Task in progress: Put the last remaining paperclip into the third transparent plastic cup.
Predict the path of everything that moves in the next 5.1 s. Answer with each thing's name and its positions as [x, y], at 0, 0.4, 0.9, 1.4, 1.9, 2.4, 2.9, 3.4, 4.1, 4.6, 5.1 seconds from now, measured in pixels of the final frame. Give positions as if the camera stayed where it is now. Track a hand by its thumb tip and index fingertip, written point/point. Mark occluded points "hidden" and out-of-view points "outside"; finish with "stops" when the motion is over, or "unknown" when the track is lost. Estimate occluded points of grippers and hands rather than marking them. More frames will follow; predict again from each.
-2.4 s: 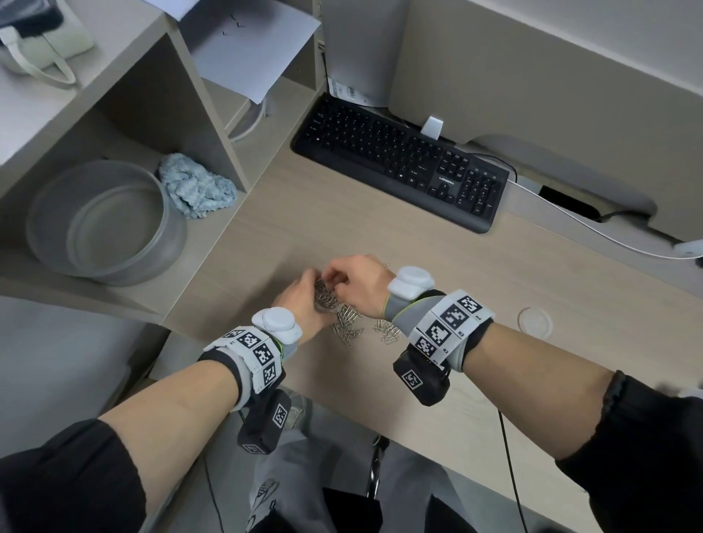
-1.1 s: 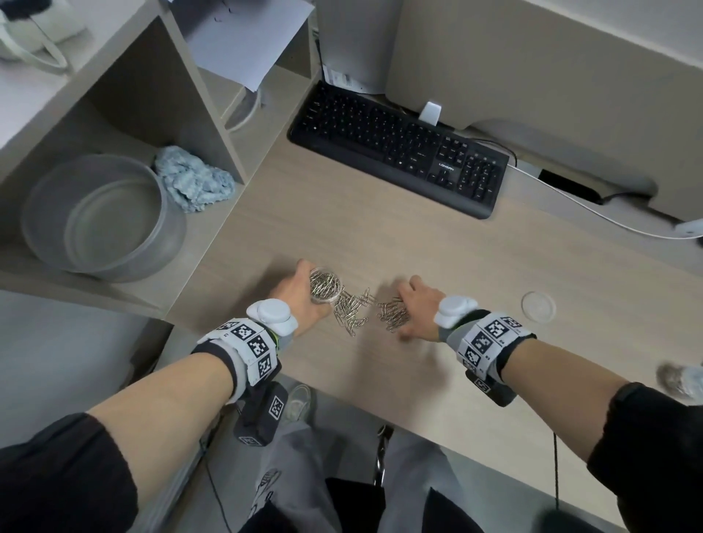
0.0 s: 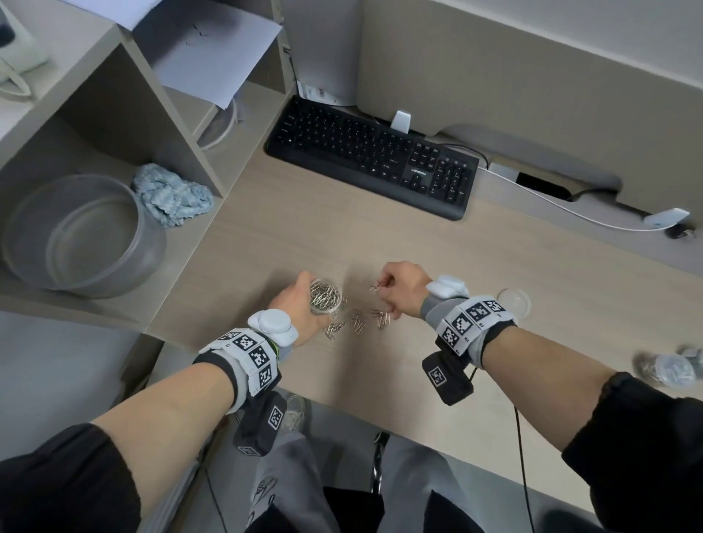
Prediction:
small transparent plastic cup: [325, 297] [346, 295] [318, 292] [282, 298] [281, 300] [294, 296] [342, 288] [346, 286] [292, 294] [290, 296] [290, 300]
bunch of silver paperclips: [358, 322] [358, 322] [358, 322] [327, 309] [323, 308] [354, 318] [354, 318] [354, 318] [354, 318] [344, 312] [333, 311]
left hand: [332, 319]/[316, 286] [352, 315]/[340, 282] [327, 311]/[308, 281] [290, 316]/[274, 287] [289, 319]/[273, 290] [301, 315]/[285, 285] [355, 306]/[333, 276] [358, 306]/[340, 273] [299, 316]/[288, 284] [297, 317]/[284, 286] [298, 321]/[281, 292]
right hand: [385, 293]/[384, 292] [355, 288]/[352, 287] [392, 295]/[400, 303] [328, 320]/[347, 295] [337, 316]/[313, 293] [367, 289]/[356, 292] [352, 276]/[349, 270] [369, 262]/[354, 268] [369, 297]/[357, 292] [367, 321]/[337, 285] [346, 309]/[337, 295]

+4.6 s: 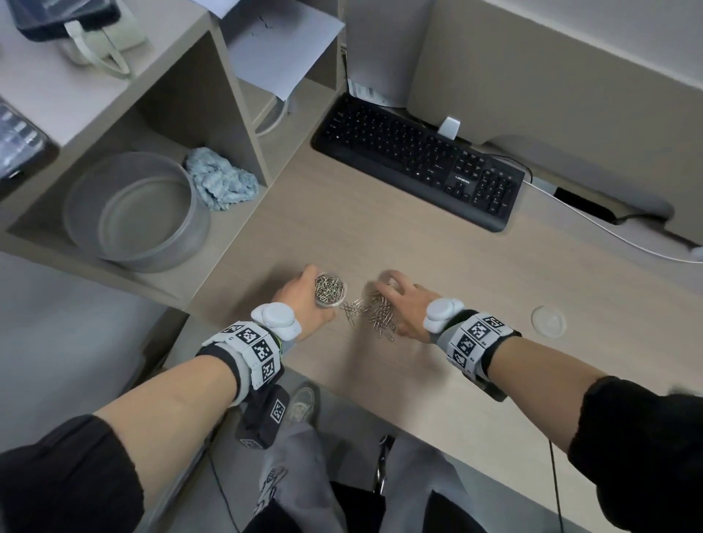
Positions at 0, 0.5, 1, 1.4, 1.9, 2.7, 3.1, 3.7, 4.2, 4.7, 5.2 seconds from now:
small transparent plastic cup: [330, 290] [328, 294] [353, 293] [365, 287] [335, 296] [340, 299] [348, 301] [374, 290] [343, 295] stops
bunch of silver paperclips: [377, 311] [365, 309] [391, 305] [383, 305] [382, 312] [374, 314] [382, 316] [395, 310] [382, 317] [375, 316] [368, 315]
left hand: [335, 312]/[325, 279] [335, 315]/[320, 284] [361, 316]/[346, 283] [371, 309]/[355, 276] [340, 318]/[328, 286] [345, 322]/[330, 287] [356, 323]/[342, 289] [383, 314]/[366, 278] [350, 316]/[334, 286] stops
right hand: [401, 323]/[375, 284] [380, 309]/[371, 294] [395, 289]/[393, 283] [373, 276]/[371, 270] [410, 313]/[412, 288] [397, 305]/[396, 296] [404, 308]/[399, 309] [391, 281]/[391, 278] [401, 318]/[401, 304] [382, 334]/[393, 308] [391, 322]/[381, 315]

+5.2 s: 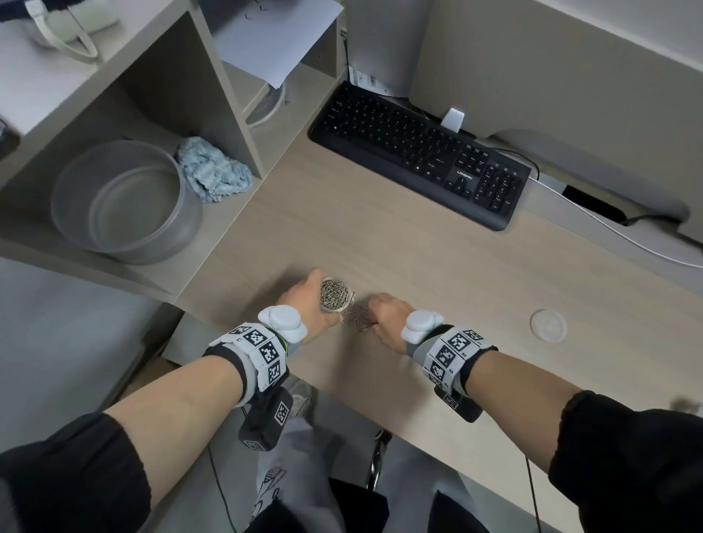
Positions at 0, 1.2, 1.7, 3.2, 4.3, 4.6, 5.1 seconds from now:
small transparent plastic cup: [335, 295] [334, 302] [313, 303] [348, 295] [321, 304] [325, 306] [331, 307]
left hand: [342, 318]/[328, 284] [338, 326]/[324, 292] [317, 327]/[302, 292] [358, 317]/[342, 284] [324, 327]/[312, 292] [329, 330]/[315, 295] [337, 331]/[323, 293]
right hand: [383, 321]/[374, 314] [397, 324]/[404, 332] [386, 322]/[372, 295] [358, 286]/[351, 283] [373, 316]/[382, 311] [376, 327]/[375, 323] [352, 305]/[358, 303]

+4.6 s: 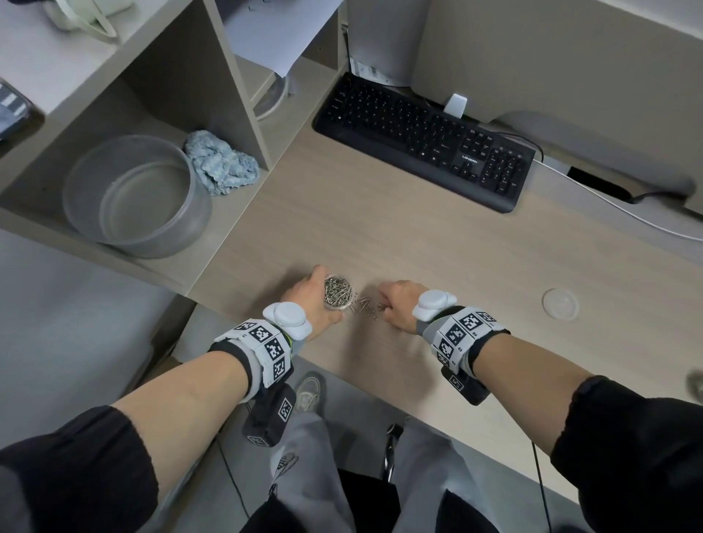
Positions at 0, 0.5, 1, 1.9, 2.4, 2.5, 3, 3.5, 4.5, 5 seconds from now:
small transparent plastic cup: [337, 292] [344, 292] [328, 290] [311, 286] [325, 289] [331, 288] [327, 287] [287, 289] stops
bunch of silver paperclips: [367, 304] [370, 298] [360, 303] [342, 297] [335, 292] [334, 291] [326, 286] [286, 288] [292, 285] [292, 285]
left hand: [343, 315]/[327, 282] [351, 316]/[335, 279] [335, 311]/[318, 279] [321, 308]/[302, 275] [335, 312]/[316, 280] [341, 312]/[323, 279] [336, 310]/[317, 275] [295, 312]/[285, 276] [328, 309]/[331, 295] [359, 320]/[352, 303]
right hand: [389, 311]/[388, 307] [365, 287]/[372, 285] [399, 305]/[405, 303] [351, 296]/[340, 291] [384, 294]/[385, 294] [383, 285]/[382, 286] [345, 267]/[339, 272] [408, 294]/[408, 295] [397, 281]/[397, 281] [380, 312]/[387, 307]

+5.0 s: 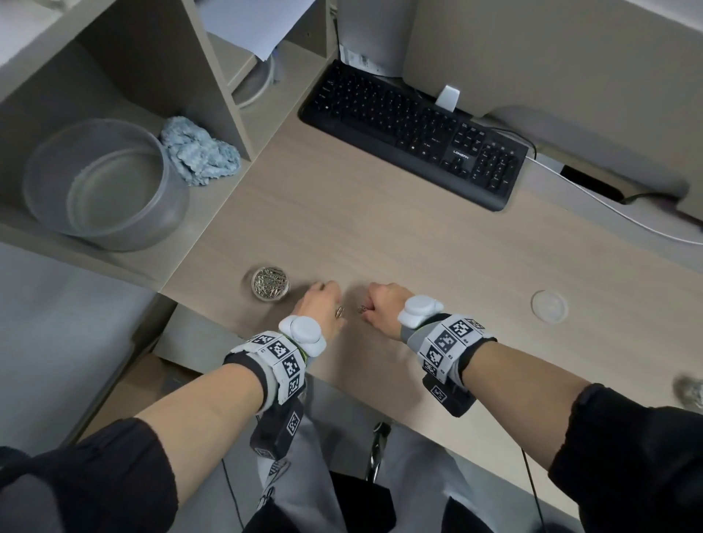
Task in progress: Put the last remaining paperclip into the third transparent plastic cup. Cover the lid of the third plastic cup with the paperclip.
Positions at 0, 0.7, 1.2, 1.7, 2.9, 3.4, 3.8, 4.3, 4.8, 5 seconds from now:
small transparent plastic cup: [269, 284] [269, 284] [269, 284] [269, 284] [283, 287] [290, 285] [334, 277] [449, 264] [526, 255] [575, 237]
round transparent plastic lid: [549, 307] [549, 307] [549, 307] [549, 307] [549, 307] [549, 307] [549, 307] [571, 293] [597, 278] [672, 235]
bunch of silver paperclips: [269, 282] [269, 282] [269, 282] [269, 282] [283, 286] [290, 284] [335, 276] [453, 264] [533, 255] [585, 237]
left hand: [343, 319]/[336, 301] [332, 316]/[333, 315] [331, 319]/[336, 321] [265, 287]/[272, 290] [293, 308]/[275, 273] [298, 307]/[282, 273] [339, 302]/[329, 260] [449, 290]/[445, 249] [525, 282]/[518, 241] [569, 270]/[566, 227]
right hand: [365, 312]/[373, 306] [379, 318]/[380, 320] [382, 323]/[386, 323] [314, 283]/[314, 279] [344, 320]/[334, 319] [351, 330]/[343, 326] [355, 269]/[359, 274] [522, 291]/[537, 277] [575, 284]/[583, 265] [631, 245]/[641, 213]

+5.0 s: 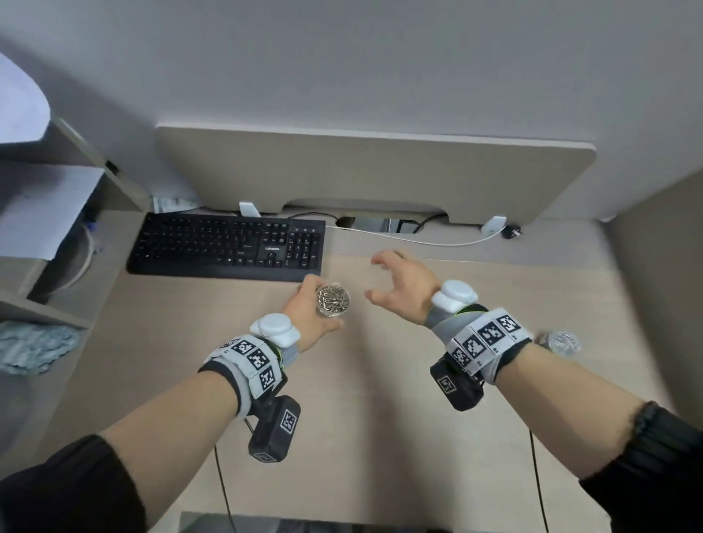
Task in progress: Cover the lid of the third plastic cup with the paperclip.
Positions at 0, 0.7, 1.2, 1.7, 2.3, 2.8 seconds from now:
small transparent plastic cup: [333, 300] [308, 267] [318, 268] [355, 271] [439, 289] [452, 278]
round transparent plastic lid: [381, 279] [328, 253] [322, 262] [359, 266] [449, 285] [466, 276]
bunch of silver paperclips: [333, 300] [305, 268] [316, 268] [354, 270] [441, 289] [455, 277]
left hand: [343, 324]/[329, 292] [332, 292]/[321, 259] [333, 297]/[330, 262] [366, 303]/[362, 282] [437, 317]/[423, 278] [452, 305]/[442, 268]
right hand: [366, 293]/[372, 263] [320, 269]/[335, 244] [332, 278]/[323, 245] [355, 279]/[360, 246] [451, 305]/[428, 267] [454, 279]/[457, 263]

